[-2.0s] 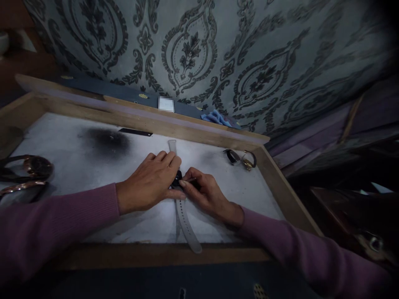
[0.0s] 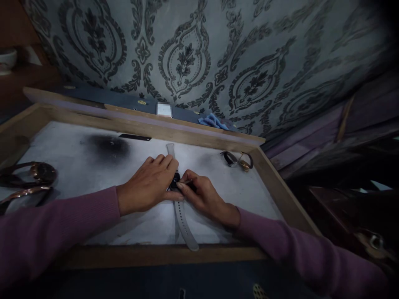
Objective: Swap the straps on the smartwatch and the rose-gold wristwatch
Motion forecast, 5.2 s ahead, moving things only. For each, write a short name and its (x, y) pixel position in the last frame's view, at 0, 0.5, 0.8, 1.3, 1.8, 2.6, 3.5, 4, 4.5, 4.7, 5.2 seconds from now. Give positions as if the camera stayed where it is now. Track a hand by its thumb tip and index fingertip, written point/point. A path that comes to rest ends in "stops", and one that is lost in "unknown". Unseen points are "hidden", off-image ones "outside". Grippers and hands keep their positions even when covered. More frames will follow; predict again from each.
smartwatch with grey strap: (175, 180) (175, 180) (175, 180) (176, 180) (177, 182) (176, 182) (184, 172) (186, 167) (184, 165) (182, 167) (193, 167)
small metal screwdriver: (186, 182) (187, 182) (187, 182) (193, 173) (189, 167) (187, 174) (196, 169) (203, 166) hidden hidden hidden
left hand: (182, 198)/(172, 178) (184, 194)/(173, 178) (183, 195)/(173, 178) (181, 194)/(175, 173) (174, 173)/(175, 173) (177, 171)/(172, 173) (195, 191)/(185, 190) (193, 182)/(181, 185) (189, 172)/(175, 182) (183, 170)/(174, 181) (192, 173)/(176, 189)
right hand: (178, 184)/(181, 191) (179, 183)/(179, 191) (178, 184)/(179, 190) (183, 173)/(186, 182) (187, 166)/(184, 176) (176, 176)/(182, 173) (187, 158)/(193, 175) (188, 161)/(190, 174) (183, 169)/(189, 175) (184, 177)/(188, 178) (197, 161)/(200, 173)

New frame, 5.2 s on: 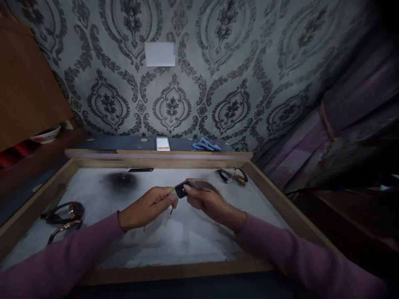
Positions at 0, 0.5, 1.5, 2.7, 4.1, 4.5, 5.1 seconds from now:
smartwatch with grey strap: (182, 189) (183, 192) (181, 203) (183, 203) (181, 201) stops
small metal screwdriver: hidden hidden (186, 197) (191, 184) (194, 191) (194, 191) (190, 199)
left hand: (180, 194)/(173, 209) (184, 211)/(171, 210) (185, 229)/(182, 203) (187, 231)/(187, 204) (185, 228)/(185, 202) stops
right hand: (182, 185)/(190, 194) (180, 185)/(193, 195) (176, 204)/(179, 199) (191, 186)/(186, 192) (193, 183)/(192, 191) (192, 183)/(192, 192) (188, 196)/(191, 202)

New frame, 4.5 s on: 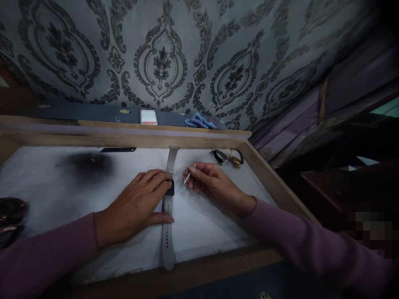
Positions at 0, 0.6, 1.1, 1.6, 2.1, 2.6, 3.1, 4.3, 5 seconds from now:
small metal screwdriver: (188, 177) (182, 187) (184, 182) (183, 180) (178, 182) (176, 182) (176, 183) (180, 190) (179, 190)
left hand: (175, 219)/(175, 189) (174, 219)/(175, 190) (172, 219)/(174, 192) (175, 218)/(175, 192) (173, 219)/(173, 193) (174, 221)/(174, 194) (174, 220)/(170, 198) (173, 220)/(171, 193) (172, 217)/(170, 193)
right hand: (186, 168)/(184, 178) (180, 184)/(182, 189) (179, 178)/(183, 185) (176, 176)/(183, 184) (173, 177)/(178, 184) (171, 180)/(176, 186) (174, 181)/(177, 187) (173, 191)/(178, 198) (174, 191)/(179, 198)

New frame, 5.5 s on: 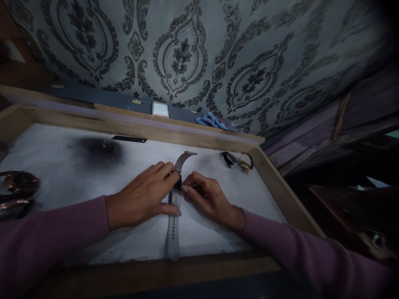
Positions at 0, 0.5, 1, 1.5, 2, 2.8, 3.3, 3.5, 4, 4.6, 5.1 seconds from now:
left hand: (180, 212)/(180, 188) (180, 212)/(180, 188) (178, 212)/(178, 187) (179, 210)/(181, 188) (178, 198)/(180, 186) (180, 206)/(182, 182) stops

